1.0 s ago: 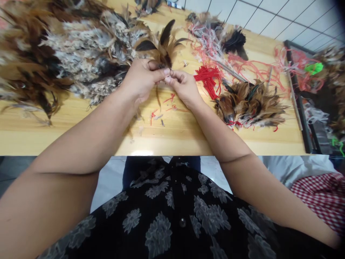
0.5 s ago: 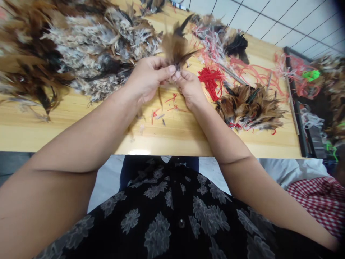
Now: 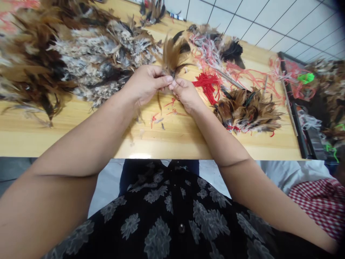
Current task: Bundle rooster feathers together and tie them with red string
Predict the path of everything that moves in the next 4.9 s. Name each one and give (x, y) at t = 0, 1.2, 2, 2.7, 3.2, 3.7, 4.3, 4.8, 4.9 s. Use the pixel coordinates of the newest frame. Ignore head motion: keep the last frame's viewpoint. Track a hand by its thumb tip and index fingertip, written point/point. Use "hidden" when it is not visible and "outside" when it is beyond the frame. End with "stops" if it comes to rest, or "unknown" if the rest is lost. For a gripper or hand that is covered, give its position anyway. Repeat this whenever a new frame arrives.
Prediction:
small bunch of brown and black rooster feathers: (172, 58) (165, 53) (155, 50) (139, 35) (166, 58) (171, 59) (154, 51) (157, 56) (158, 56)
left hand: (179, 78)/(168, 82) (177, 74)/(167, 79) (167, 67)/(160, 64) (152, 52)/(151, 53) (170, 78)/(164, 81) unknown
right hand: (158, 73)/(167, 89) (152, 77)/(169, 89) (154, 76)/(162, 86) (167, 81)/(173, 88) (175, 77)/(171, 83) (171, 81)/(172, 88) (162, 82)/(162, 82) (159, 78)/(168, 83) (160, 79)/(169, 84)

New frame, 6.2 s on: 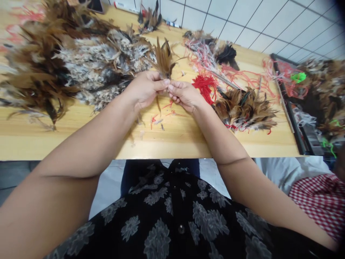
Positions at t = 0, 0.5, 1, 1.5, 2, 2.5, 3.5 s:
small bunch of brown and black rooster feathers: (165, 60) (166, 59) (186, 55) (224, 52) (252, 47) (245, 48) (209, 57)
left hand: (178, 81)/(164, 84) (177, 82)/(165, 81) (166, 80)/(163, 73) (168, 88)/(160, 87) (176, 88)/(177, 88) (185, 85)/(187, 81) (201, 82)/(193, 80)
right hand: (161, 83)/(165, 89) (167, 88)/(167, 86) (178, 84)/(184, 83) (205, 81)/(213, 78) (223, 73)/(232, 73) (223, 56)/(225, 73) (196, 78)/(204, 83)

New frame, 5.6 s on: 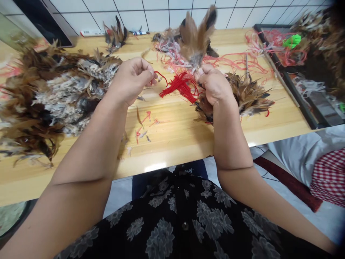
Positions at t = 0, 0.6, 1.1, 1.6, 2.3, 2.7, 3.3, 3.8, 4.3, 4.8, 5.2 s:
small bunch of brown and black rooster feathers: (196, 45) (175, 57) (169, 73) (153, 78) (168, 85) (153, 78) (173, 55) (176, 58) (168, 60) stops
short piece of red string: (161, 76) (167, 75) (180, 78) (178, 78) (177, 77) (175, 79) (172, 81) (174, 81) (168, 81) (168, 85) (175, 87)
left hand: (162, 75)/(150, 75) (167, 77)/(157, 76) (176, 90)/(172, 91) (167, 84)/(155, 80) (172, 87)/(172, 89) (172, 89)/(156, 84) (168, 88)/(161, 87) (176, 83)/(166, 86) (171, 75)/(162, 81) (172, 88)/(168, 82) (169, 93)/(173, 83)
right hand: (192, 73)/(199, 79) (177, 84)/(180, 85) (182, 88)/(187, 85) (167, 85)/(175, 91) (179, 88)/(174, 91) (163, 84)/(170, 94) (167, 84)/(174, 84) (168, 86)/(175, 85) (161, 85)/(168, 85) (163, 84)/(169, 86) (162, 87)/(169, 87)

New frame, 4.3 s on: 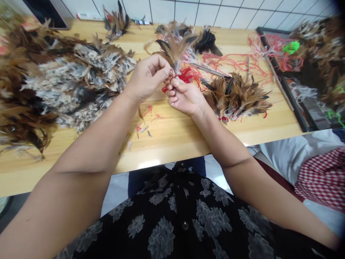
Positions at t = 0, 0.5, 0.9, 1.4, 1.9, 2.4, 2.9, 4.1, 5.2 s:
small bunch of brown and black rooster feathers: (175, 53) (175, 50) (176, 51) (178, 49) (175, 49) (172, 53) (180, 56) (180, 70) (173, 78)
short piece of red string: (173, 76) (173, 79) (179, 83) (182, 83) (181, 82) (179, 83) (176, 76) (173, 80) (172, 78)
left hand: (178, 69)/(166, 75) (177, 83)/(173, 77) (173, 88)/(177, 78) (185, 82)/(182, 79) (185, 80)/(177, 76) (181, 80)/(172, 81) (179, 76)/(169, 74) (180, 78)/(170, 77) (175, 79)/(164, 74)
right hand: (165, 79)/(173, 80) (167, 79)/(174, 81) (166, 82)/(173, 82) (174, 80)/(173, 79) (176, 82)/(170, 80) (176, 83)/(171, 81) (172, 77)/(174, 84) (167, 80)/(172, 88) (175, 78)/(171, 75)

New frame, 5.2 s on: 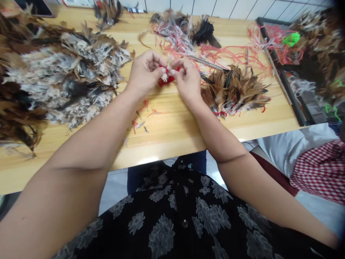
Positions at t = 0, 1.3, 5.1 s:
small bunch of brown and black rooster feathers: (169, 70) (173, 72) (160, 52)
left hand: (171, 71)/(160, 66) (171, 68)/(160, 71) (182, 68)/(167, 72)
right hand: (172, 71)/(168, 68) (175, 78)/(173, 79) (169, 76)/(165, 77)

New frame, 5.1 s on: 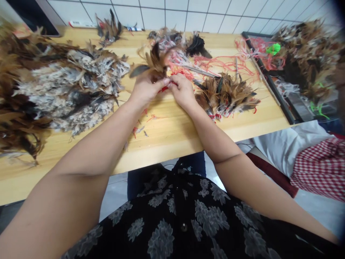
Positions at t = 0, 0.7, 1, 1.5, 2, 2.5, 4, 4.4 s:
small bunch of brown and black rooster feathers: (156, 63) (240, 90) (222, 98) (224, 98) hidden hidden hidden hidden
short piece of red string: (167, 78) (230, 109) (217, 115) hidden hidden hidden hidden hidden
pile of tied feather bundles: (225, 96) (225, 96) (225, 96) (225, 96) (222, 101) (235, 101) (220, 94) (220, 95)
left hand: (176, 76)/(163, 80) (168, 79)/(160, 78) (164, 84)/(158, 82) (167, 86)/(160, 84) (196, 129)/(203, 114) (219, 112)/(215, 113) (212, 86)/(202, 84) (199, 81)/(192, 76)
right hand: (165, 83)/(161, 84) (225, 104)/(219, 113) (215, 115)/(211, 117) (217, 114)/(219, 118) (235, 112)/(231, 116) (233, 114)/(231, 112) (233, 99)/(238, 93) (245, 100)/(253, 90)

